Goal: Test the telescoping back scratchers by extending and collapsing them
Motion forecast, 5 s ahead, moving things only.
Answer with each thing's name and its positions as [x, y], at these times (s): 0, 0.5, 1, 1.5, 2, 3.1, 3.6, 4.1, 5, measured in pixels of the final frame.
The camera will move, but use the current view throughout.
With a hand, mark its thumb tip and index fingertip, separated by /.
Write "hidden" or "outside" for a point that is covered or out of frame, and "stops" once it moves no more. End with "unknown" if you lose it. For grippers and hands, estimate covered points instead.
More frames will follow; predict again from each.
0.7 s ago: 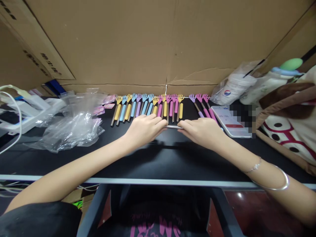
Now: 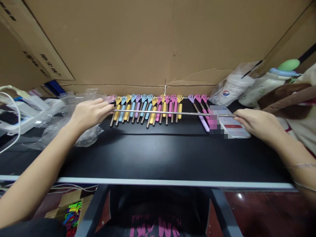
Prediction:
blue telescoping back scratcher: [174, 113] [174, 111] [174, 110] [177, 112] [178, 110] [176, 115] [174, 116] [176, 124] [176, 129]
left hand: [113, 110]/[111, 113] [98, 106]/[97, 109] [99, 107]/[97, 109] [106, 112]/[108, 110] [105, 110]/[108, 107] [114, 107]/[117, 108] [117, 107]/[117, 110] [137, 121]/[136, 121] [160, 129]/[159, 126]
right hand: [233, 118]/[235, 120] [251, 117]/[251, 115] [255, 115]/[255, 115] [252, 117]/[252, 115] [251, 116]/[252, 115] [234, 121]/[234, 118] [225, 123]/[224, 120] [211, 125]/[210, 124] [180, 130]/[183, 130]

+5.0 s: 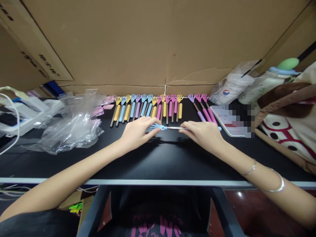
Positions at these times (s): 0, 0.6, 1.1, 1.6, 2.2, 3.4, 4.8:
blue telescoping back scratcher: [177, 128] [172, 119] [173, 111] [172, 113] [174, 130] [176, 117] [175, 117]
left hand: [161, 129]/[159, 126] [135, 120]/[129, 118] [99, 111]/[95, 111] [99, 115]/[89, 115] [151, 130]/[145, 131] [110, 115]/[101, 117] [107, 115]/[100, 116]
right hand: [180, 130]/[183, 129] [206, 121]/[212, 120] [248, 114]/[251, 112] [245, 116]/[248, 116] [194, 132]/[199, 133] [240, 120]/[249, 122] [243, 117]/[256, 124]

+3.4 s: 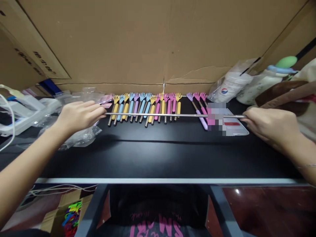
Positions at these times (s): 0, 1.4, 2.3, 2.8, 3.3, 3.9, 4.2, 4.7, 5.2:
blue telescoping back scratcher: [174, 115] [173, 116] [174, 127] [174, 126] [175, 115] [176, 117] [176, 118] [177, 117] [178, 124]
left hand: [107, 114]/[99, 116] [104, 114]/[97, 115] [155, 127]/[147, 127] [158, 126]/[149, 126] unknown
right hand: [238, 118]/[247, 119] [240, 115]/[253, 122] [185, 124]/[191, 127] [182, 125]/[187, 127] [231, 116]/[242, 121] [243, 125]/[257, 122] [244, 121]/[259, 121] [239, 118]/[251, 120] [194, 120]/[199, 123]

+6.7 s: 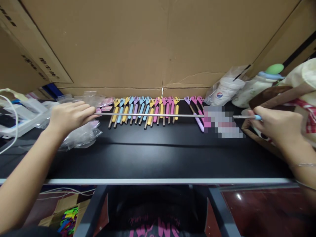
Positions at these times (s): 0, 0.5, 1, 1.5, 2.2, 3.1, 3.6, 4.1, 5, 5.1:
blue telescoping back scratcher: [176, 115] [176, 118] [176, 118] [180, 128] [176, 137] [173, 118] [171, 114] stops
left hand: [99, 112]/[87, 114] [101, 116]/[94, 117] [99, 114]/[90, 117] [155, 129]/[144, 130] [169, 139]/[159, 139] [123, 117]/[115, 120] [107, 115]/[103, 114] [104, 114]/[98, 115] [105, 116]/[104, 113] [105, 115]/[105, 113]
right hand: [247, 115]/[259, 119] [246, 117]/[257, 122] [243, 120]/[257, 126] [199, 124]/[205, 128] [178, 137]/[180, 138] [219, 119]/[227, 122] [233, 115]/[241, 120] [237, 113]/[244, 117] [236, 114]/[240, 116] [236, 114]/[240, 116]

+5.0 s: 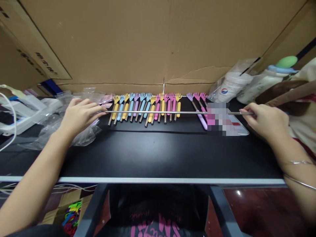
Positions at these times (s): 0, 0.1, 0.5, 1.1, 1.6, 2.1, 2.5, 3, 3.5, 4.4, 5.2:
blue telescoping back scratcher: [174, 113] [174, 113] [174, 112] [174, 112] [172, 113] [173, 120] [170, 116] [171, 116] [169, 120] [171, 127] [174, 119]
left hand: [105, 113]/[104, 111] [105, 113]/[105, 110] [103, 113]/[103, 109] [98, 110]/[93, 112] [96, 110]/[91, 112] [114, 118]/[109, 119] [107, 115]/[101, 112] [110, 116]/[106, 115] [129, 122]/[123, 121] [163, 128]/[153, 127] [140, 120]/[135, 119]
right hand: [242, 112]/[246, 113] [242, 112]/[246, 113] [245, 111]/[250, 113] [250, 108]/[254, 112] [246, 111]/[251, 115] [230, 117]/[238, 120] [228, 121]/[232, 117] [230, 119]/[230, 117] [209, 124]/[209, 122] [177, 130]/[182, 129] [205, 121]/[214, 121]

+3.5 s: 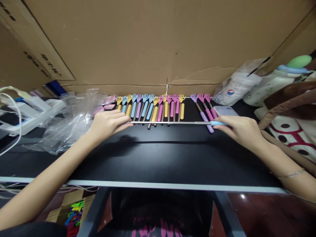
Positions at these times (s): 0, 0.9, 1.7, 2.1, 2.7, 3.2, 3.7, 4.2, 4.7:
blue telescoping back scratcher: [173, 122] [175, 130] [178, 122] [179, 116] [179, 116] [179, 115] [180, 114] [180, 120] [180, 126]
left hand: [132, 124]/[126, 123] [167, 131]/[157, 130] [143, 122]/[138, 121] [113, 114]/[109, 114] [104, 114]/[102, 113] [103, 114]/[99, 111] [98, 111]/[96, 109] [126, 121]/[123, 120] [152, 126]/[145, 126]
right hand: [215, 127]/[214, 125] [182, 133]/[186, 132] [211, 124]/[220, 124] [246, 121]/[251, 121] [257, 119]/[257, 119] [258, 123]/[263, 119] [265, 120]/[271, 121] [234, 123]/[238, 126] [207, 127]/[212, 131]

